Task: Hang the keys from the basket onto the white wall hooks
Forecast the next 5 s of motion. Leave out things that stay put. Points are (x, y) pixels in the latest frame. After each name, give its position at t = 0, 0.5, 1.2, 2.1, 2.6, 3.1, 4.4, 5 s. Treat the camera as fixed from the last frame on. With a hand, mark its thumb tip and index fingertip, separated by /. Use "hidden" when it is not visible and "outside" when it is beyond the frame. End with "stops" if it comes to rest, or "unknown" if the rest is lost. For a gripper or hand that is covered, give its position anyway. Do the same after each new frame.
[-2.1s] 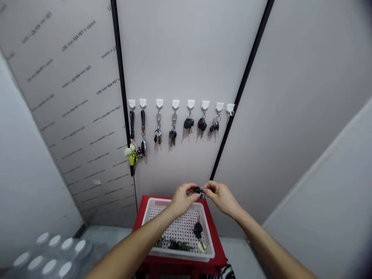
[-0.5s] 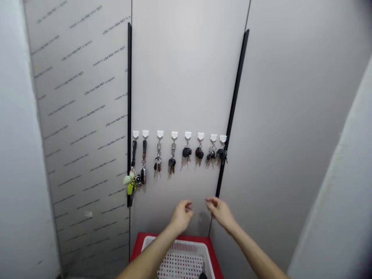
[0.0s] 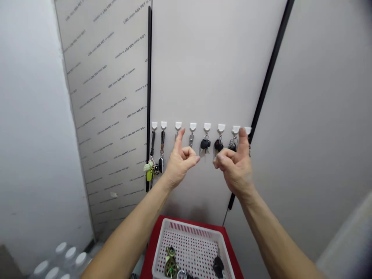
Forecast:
keychain with neon green tag and black strap: (151, 166) (151, 166) (152, 166) (147, 151) (165, 228) hidden (184, 237) (184, 237)
black car fob with braided strap: (162, 155) (162, 155) (162, 155) (166, 179) (185, 237) hidden hidden hidden
silver and black keys on metal clip: (175, 151) (175, 151) (175, 151) (175, 151) (175, 151) (175, 151) (196, 177) (195, 248)
left hand: (199, 157)/(183, 130) (206, 162)/(192, 135) (154, 151)/(155, 155) (143, 128)/(146, 132) (173, 198)/(178, 201) (194, 249)/(199, 243) (190, 170)/(195, 169) (187, 244)/(195, 245)
right hand: (219, 155)/(239, 132) (214, 159)/(231, 136) (172, 168)/(170, 164) (164, 167)/(165, 165) (197, 242)/(192, 239) (205, 218)/(200, 219) (199, 145)/(198, 143) (201, 144)/(199, 142)

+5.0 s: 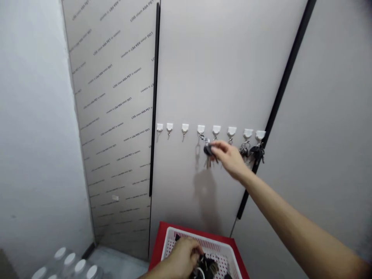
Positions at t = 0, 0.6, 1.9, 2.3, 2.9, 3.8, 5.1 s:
dark-headed keys on metal clip: (208, 150) (200, 151) (215, 273) hidden hidden hidden hidden
bunch of black-headed keys: (214, 148) (214, 148) (227, 256) hidden hidden hidden hidden
bunch of round black-headed keys: (229, 151) (229, 151) (229, 151) (229, 151) (240, 148) (234, 131) (203, 263)
bunch of black and metal keys: (245, 152) (245, 152) (245, 152) (245, 152) (251, 152) (245, 134) (211, 268)
bunch of black keys on ring: (257, 153) (257, 153) (257, 153) (257, 153) (269, 144) (258, 132) (223, 269)
left hand: (195, 262)/(204, 264) (203, 154)/(203, 154) (219, 258)/(217, 263) (230, 187)/(226, 181) (247, 150)/(250, 152) (240, 130)/(244, 137) (199, 267)/(204, 262)
right hand: (213, 151)/(209, 147) (200, 146)/(199, 144) (225, 260)/(224, 261) (261, 181)/(261, 173) (275, 144)/(271, 147) (262, 127)/(260, 131) (221, 273)/(215, 261)

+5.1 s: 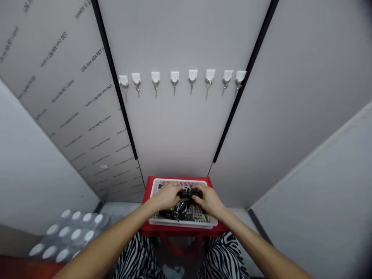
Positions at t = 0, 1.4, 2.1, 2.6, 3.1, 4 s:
keychain with neon green tag and black strap: (169, 211) (169, 211) (173, 195) (182, 192) (192, 188) (166, 199)
left hand: (178, 197)/(183, 193) (169, 180)/(169, 182) (173, 199)/(171, 183) unknown
right hand: (195, 196)/(191, 191) (183, 182)/(186, 185) (189, 196)/(187, 194) (190, 197)/(189, 194) (191, 185)/(186, 193) (172, 198)/(166, 194)

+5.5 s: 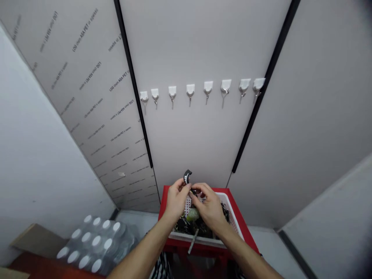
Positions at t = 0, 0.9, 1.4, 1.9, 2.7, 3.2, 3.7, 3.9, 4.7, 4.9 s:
keychain with neon green tag and black strap: (191, 208) (150, 149) (144, 140) (146, 144) (148, 146) stops
black car fob with braided strap: hidden hidden hidden hidden hidden (199, 209) (196, 205) (193, 199) (157, 126) (158, 129)
left hand: (191, 185)/(193, 182) (150, 120)/(152, 119) unknown
right hand: (192, 194)/(190, 190) (149, 107)/(151, 108) (141, 100)/(142, 102) (148, 119)/(148, 120) (211, 224)/(208, 217) (207, 207)/(202, 199) (199, 190)/(195, 187) (193, 183)/(190, 183) (155, 105)/(154, 111) (155, 108)/(154, 113)

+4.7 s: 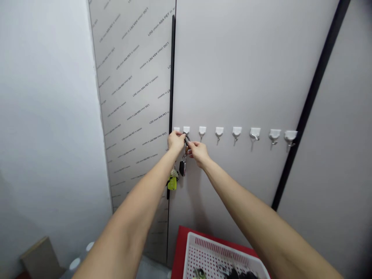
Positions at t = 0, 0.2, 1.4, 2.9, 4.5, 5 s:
dark-headed keys on metal clip: hidden hidden outside (221, 240) (200, 156) (200, 157)
left hand: (184, 135)/(182, 136) (184, 139)/(183, 138) (222, 270)/(226, 269) (219, 253)/(224, 240) (204, 165)/(203, 165) (208, 243)/(209, 234)
right hand: (188, 141)/(186, 146) (186, 142)/(184, 146) outside (224, 222)/(226, 228) (209, 156)/(208, 154) outside

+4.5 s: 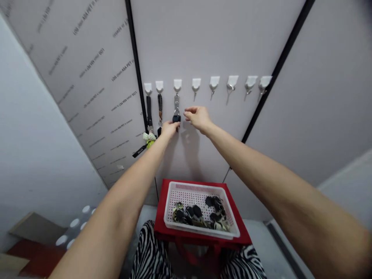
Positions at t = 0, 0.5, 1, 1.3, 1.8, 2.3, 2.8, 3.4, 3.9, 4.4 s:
silver and black keys on metal clip: hidden hidden hidden hidden hidden hidden hidden (193, 208) (194, 205) (196, 199)
left hand: (180, 123)/(180, 125) (184, 186)/(185, 180) (197, 209)/(198, 204) (195, 207)/(198, 205) (192, 203)/(196, 201) (190, 198)/(193, 196) (183, 216)/(190, 215) (192, 200)/(194, 201) (193, 194)/(194, 194) (189, 189)/(189, 190)
right hand: (184, 113)/(183, 111) (207, 211)/(202, 209) (215, 205)/(211, 199) (213, 201)/(212, 203) (210, 203)/(208, 201) (206, 213)/(202, 211) (218, 225)/(211, 223) (199, 201)/(195, 207) (198, 201)/(194, 194) (205, 196)/(198, 189)

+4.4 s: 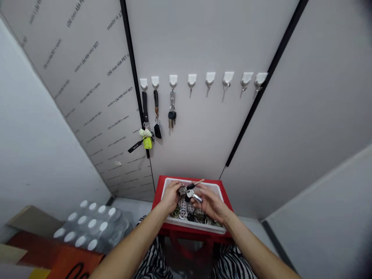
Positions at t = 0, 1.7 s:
silver and black keys on metal clip: (189, 194) (191, 112)
left hand: (183, 184)/(183, 185) (189, 106)/(192, 111)
right hand: (198, 190)/(192, 184) (190, 96)/(192, 96)

